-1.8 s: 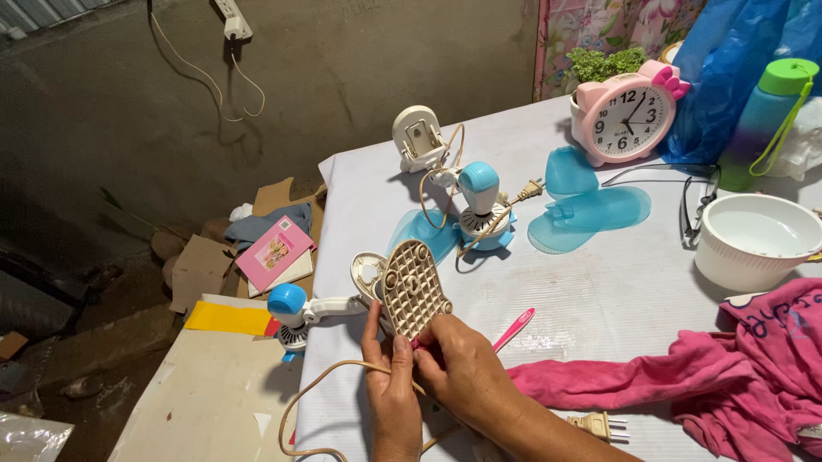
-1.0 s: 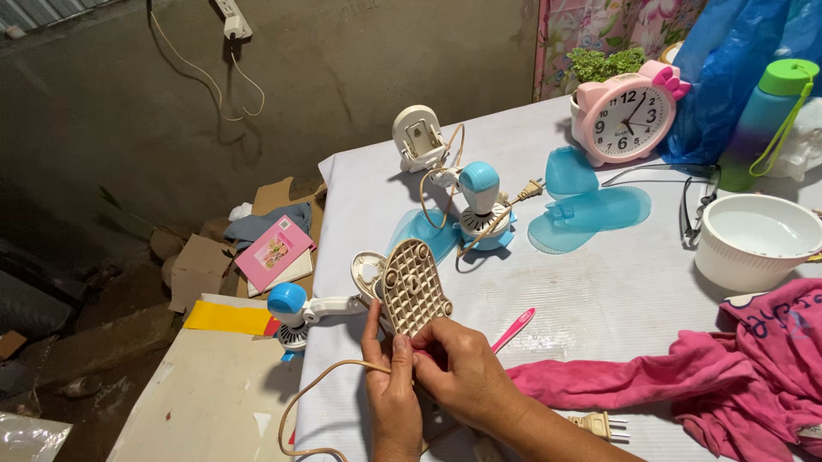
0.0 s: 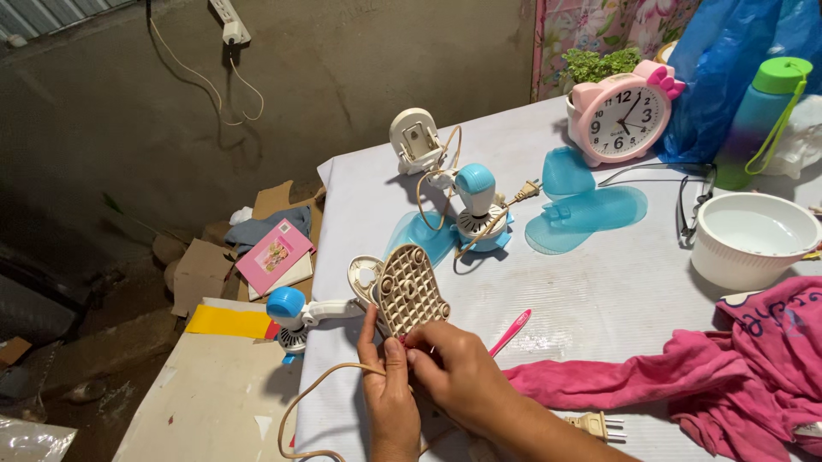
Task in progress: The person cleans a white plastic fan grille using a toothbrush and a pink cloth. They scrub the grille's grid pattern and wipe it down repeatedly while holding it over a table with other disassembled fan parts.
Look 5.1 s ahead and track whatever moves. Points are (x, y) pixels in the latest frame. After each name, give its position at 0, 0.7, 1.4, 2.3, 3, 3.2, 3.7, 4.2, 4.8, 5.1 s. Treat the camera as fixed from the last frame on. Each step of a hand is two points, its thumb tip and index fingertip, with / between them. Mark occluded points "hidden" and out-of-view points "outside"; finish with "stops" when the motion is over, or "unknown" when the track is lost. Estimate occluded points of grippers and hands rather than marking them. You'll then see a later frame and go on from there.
right hand: (414, 354)/(413, 347) (425, 330)/(432, 321) (426, 338)/(424, 334) (422, 341)/(422, 337) (430, 329)/(429, 324) (428, 331)/(429, 325) (419, 342)/(422, 337) (424, 336)/(424, 332) (423, 355)/(422, 358) (430, 324)/(431, 306)

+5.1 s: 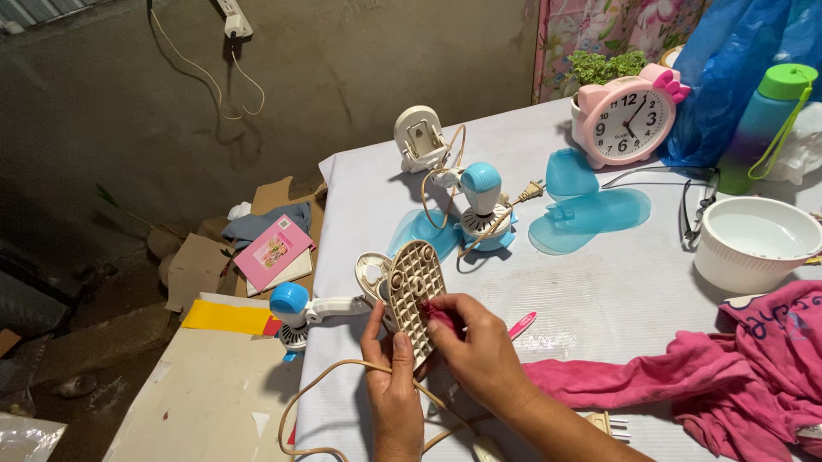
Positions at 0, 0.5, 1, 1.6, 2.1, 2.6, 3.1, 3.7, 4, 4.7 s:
left hand: (397, 334)/(384, 304) (398, 336)/(383, 305) (395, 335)/(379, 306) (398, 334)/(381, 304) (397, 335)/(382, 305) (397, 336)/(384, 306) (400, 337)/(383, 307) (398, 333)/(383, 305) (397, 333)/(385, 304) (407, 335)/(402, 303)
right hand: (433, 323)/(434, 305) (436, 323)/(430, 313) (427, 339)/(434, 337) (435, 327)/(444, 310) (428, 335)/(434, 325) (432, 326)/(435, 333) (439, 313)/(437, 309) (476, 306)/(468, 302) (441, 337)/(440, 329) (425, 330)/(418, 312)

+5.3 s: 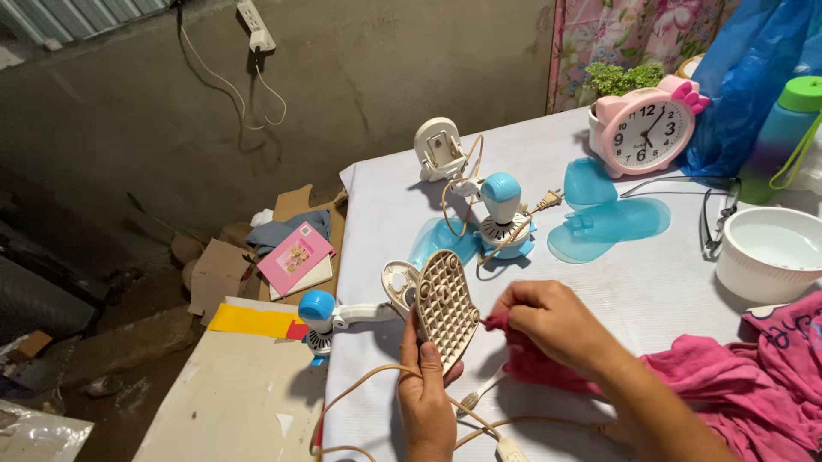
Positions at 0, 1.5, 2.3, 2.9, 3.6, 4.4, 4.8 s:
white clip fan with grid base: (443, 307) (443, 313) (445, 296) (428, 283) (392, 257) (386, 256) (384, 262)
pink cloth: (742, 385) (764, 360) (624, 359) stops
pink and white toothbrush: hidden hidden (500, 273) (485, 280) (425, 224) (403, 235) (398, 245)
left hand: (425, 344)/(414, 307) (423, 342)/(410, 310) (446, 330)/(415, 297) (418, 310)/(413, 297) (383, 292)/(374, 275) (368, 290)/(395, 284) (362, 294)/(388, 288)
right hand: (507, 320)/(494, 321) (568, 294)/(563, 288) (484, 280)/(479, 293) (465, 294)/(458, 311) (419, 271)/(416, 276) (409, 276)/(408, 274) (404, 285)/(402, 283)

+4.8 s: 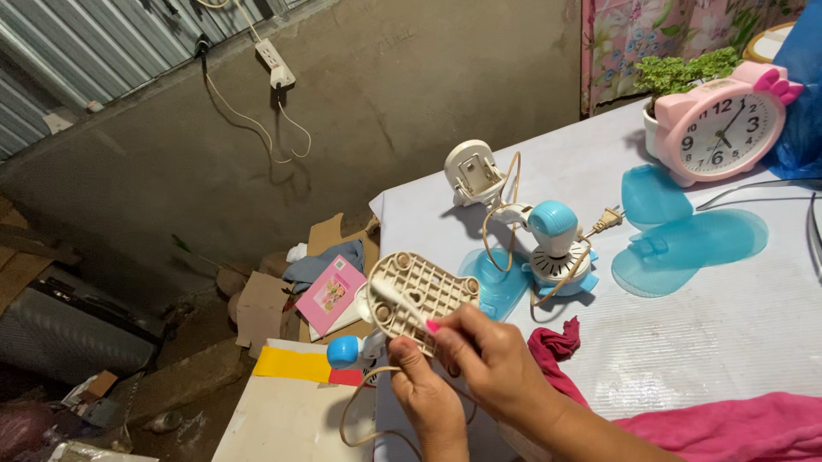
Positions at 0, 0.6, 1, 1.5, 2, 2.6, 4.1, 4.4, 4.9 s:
white clip fan with grid base: (417, 302) (416, 308) (415, 312) (417, 312) (417, 315) (428, 313) (434, 309) (444, 308) (446, 313)
pink and white toothbrush: (430, 325) (440, 318) (463, 294) (468, 290) (484, 315) (481, 306) (469, 312) (470, 313) (488, 298)
left hand: (396, 342)/(424, 329) (394, 346)/(418, 322) (390, 345)/(418, 321) (388, 347)/(415, 326) (391, 337)/(403, 328) (398, 338)/(393, 312) (414, 338)/(400, 303) (424, 333)/(411, 298) (426, 337)/(407, 300)
right hand: (443, 335)/(440, 331) (452, 326)/(452, 320) (474, 304)/(476, 305) (480, 295)/(483, 302) (494, 323)/(487, 294) (492, 316)/(474, 301) (481, 321)/(479, 318) (485, 320)/(480, 316) (495, 306)/(487, 300)

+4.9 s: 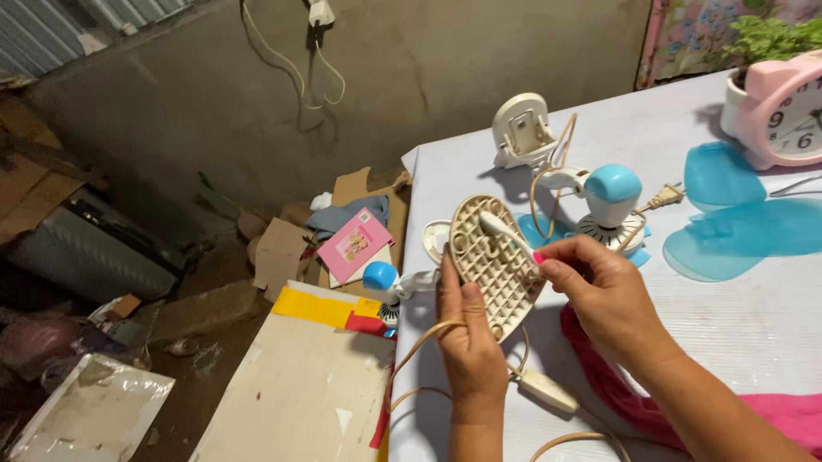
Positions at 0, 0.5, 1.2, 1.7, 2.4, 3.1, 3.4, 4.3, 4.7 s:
white clip fan with grid base: (493, 264) (488, 260) (496, 255) (489, 253) (482, 252) (481, 252) (486, 255) stops
pink and white toothbrush: (536, 257) (518, 261) (524, 253) (516, 277) (527, 267) (524, 290) (535, 258) (525, 283) (538, 289)
left hand: (470, 284)/(451, 247) (468, 280)/(455, 246) (474, 276)/(458, 239) (465, 276)/(451, 238) (455, 275)/(445, 236) (447, 274)/(437, 236) (458, 275)/(449, 237) stops
right hand: (543, 266)/(535, 259) (540, 274)/(532, 266) (544, 261)/(538, 251) (532, 278)/(526, 268) (547, 272)/(541, 266) (540, 290)/(539, 293) (560, 250)/(558, 247) (538, 284)/(535, 287) (545, 292)/(552, 299)

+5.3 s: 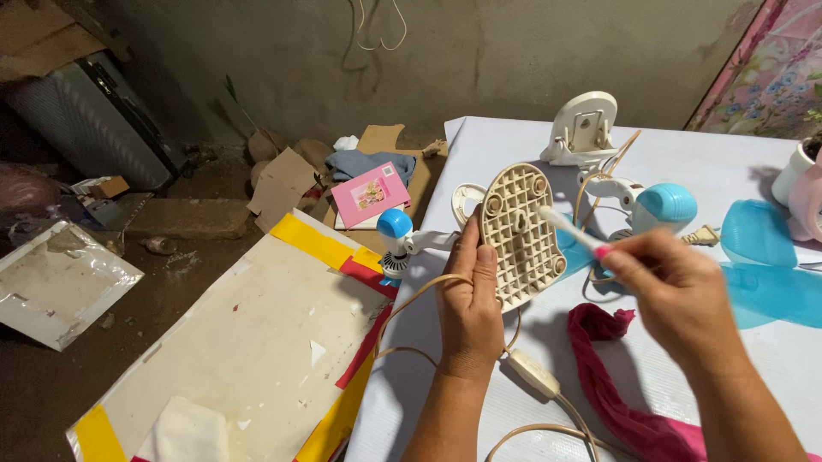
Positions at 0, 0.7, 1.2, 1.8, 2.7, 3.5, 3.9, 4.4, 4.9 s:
white clip fan with grid base: (520, 235) (524, 235) (521, 234) (523, 236) (527, 243) (534, 255) (532, 261) (541, 266) (545, 261)
pink cloth: (629, 425) (629, 425) (629, 425) (629, 425) (652, 439) (722, 402) (722, 404) (728, 404) (631, 352)
pink and white toothbrush: (598, 249) (563, 274) (568, 271) (591, 266) (759, 357) stops
left hand: (484, 245)/(481, 209) (486, 243)/(483, 207) (484, 245)/(483, 209) (486, 246)/(482, 211) (487, 251)/(488, 217) (510, 261)/(502, 232) (516, 266)/(508, 235) stops
right hand: (611, 260)/(607, 258) (571, 282)/(571, 288) (576, 281)/(573, 287) (596, 278)/(602, 281) (632, 331)/(626, 317) (552, 213)/(559, 201) (550, 204)/(555, 204) (557, 209)/(567, 198) (577, 226)/(568, 217)

